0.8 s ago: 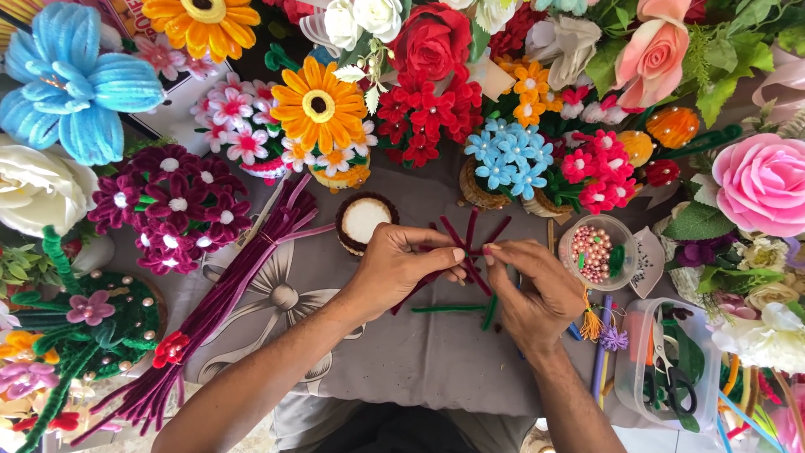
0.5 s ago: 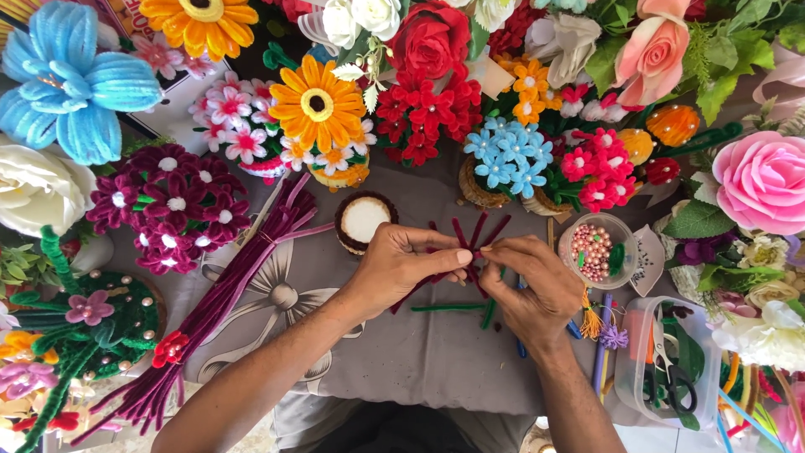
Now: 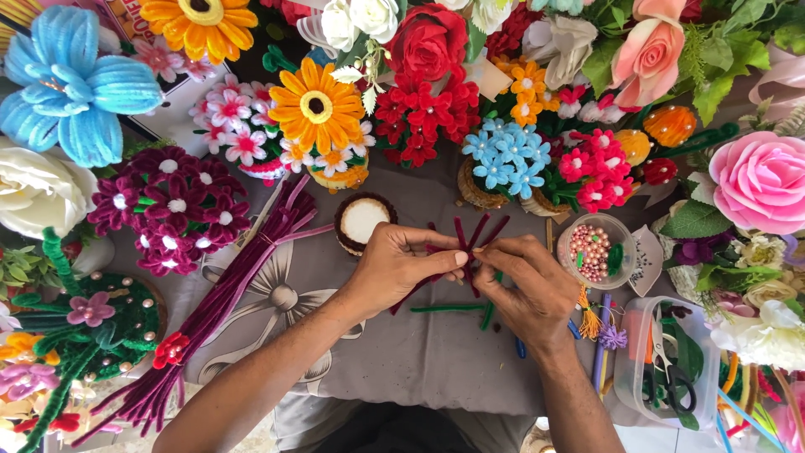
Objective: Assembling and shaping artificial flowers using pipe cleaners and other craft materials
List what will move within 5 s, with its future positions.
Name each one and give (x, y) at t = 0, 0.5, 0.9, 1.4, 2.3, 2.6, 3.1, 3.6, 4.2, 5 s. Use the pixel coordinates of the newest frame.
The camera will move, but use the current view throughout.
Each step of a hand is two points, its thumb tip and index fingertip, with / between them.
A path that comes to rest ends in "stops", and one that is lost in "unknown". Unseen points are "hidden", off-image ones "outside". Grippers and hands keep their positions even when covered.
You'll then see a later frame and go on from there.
maroon pipe cleaner flower: (469, 254) (466, 255) (460, 256) (463, 263) (463, 267) stops
left hand: (464, 259)/(466, 243) (463, 258)/(464, 244) (456, 258)/(457, 246) (457, 264)/(459, 255) (463, 274)/(464, 262) (466, 277)/(467, 261) (467, 277)/(467, 268) (460, 270)/(457, 265) (457, 276)/(459, 269) (470, 269)/(464, 271)
right hand: (482, 248)/(477, 256) (477, 253)/(476, 253) (466, 267)/(472, 253) (465, 272)/(467, 271) (468, 269)/(470, 274) (475, 274)/(475, 281) (477, 276)/(478, 283) (470, 279)/(468, 263) (474, 275)/(470, 279) (475, 271)/(474, 284)

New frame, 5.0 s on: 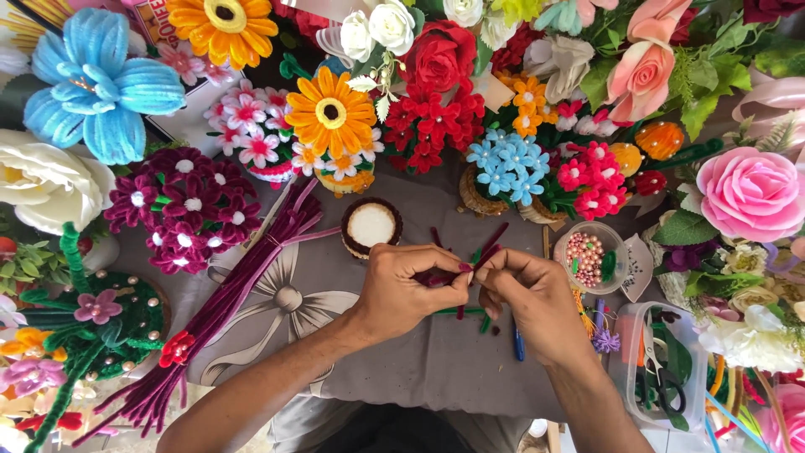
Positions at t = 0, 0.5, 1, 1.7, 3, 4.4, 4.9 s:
maroon pipe cleaner flower: (470, 271) (478, 262) (468, 243) (465, 246) (468, 248) (464, 253) (464, 256)
left hand: (476, 269)/(470, 271) (468, 264)/(470, 256) (465, 247)/(466, 243) (470, 249)/(463, 249) (464, 252)/(464, 246) (464, 257)/(463, 247) (462, 263)/(460, 257)
right hand: (479, 273)/(478, 285) (489, 264)/(486, 260) (482, 248)/(486, 243) (480, 249)/(485, 229) (481, 246)/(475, 247) (478, 249)/(470, 254) (467, 262)/(476, 260)

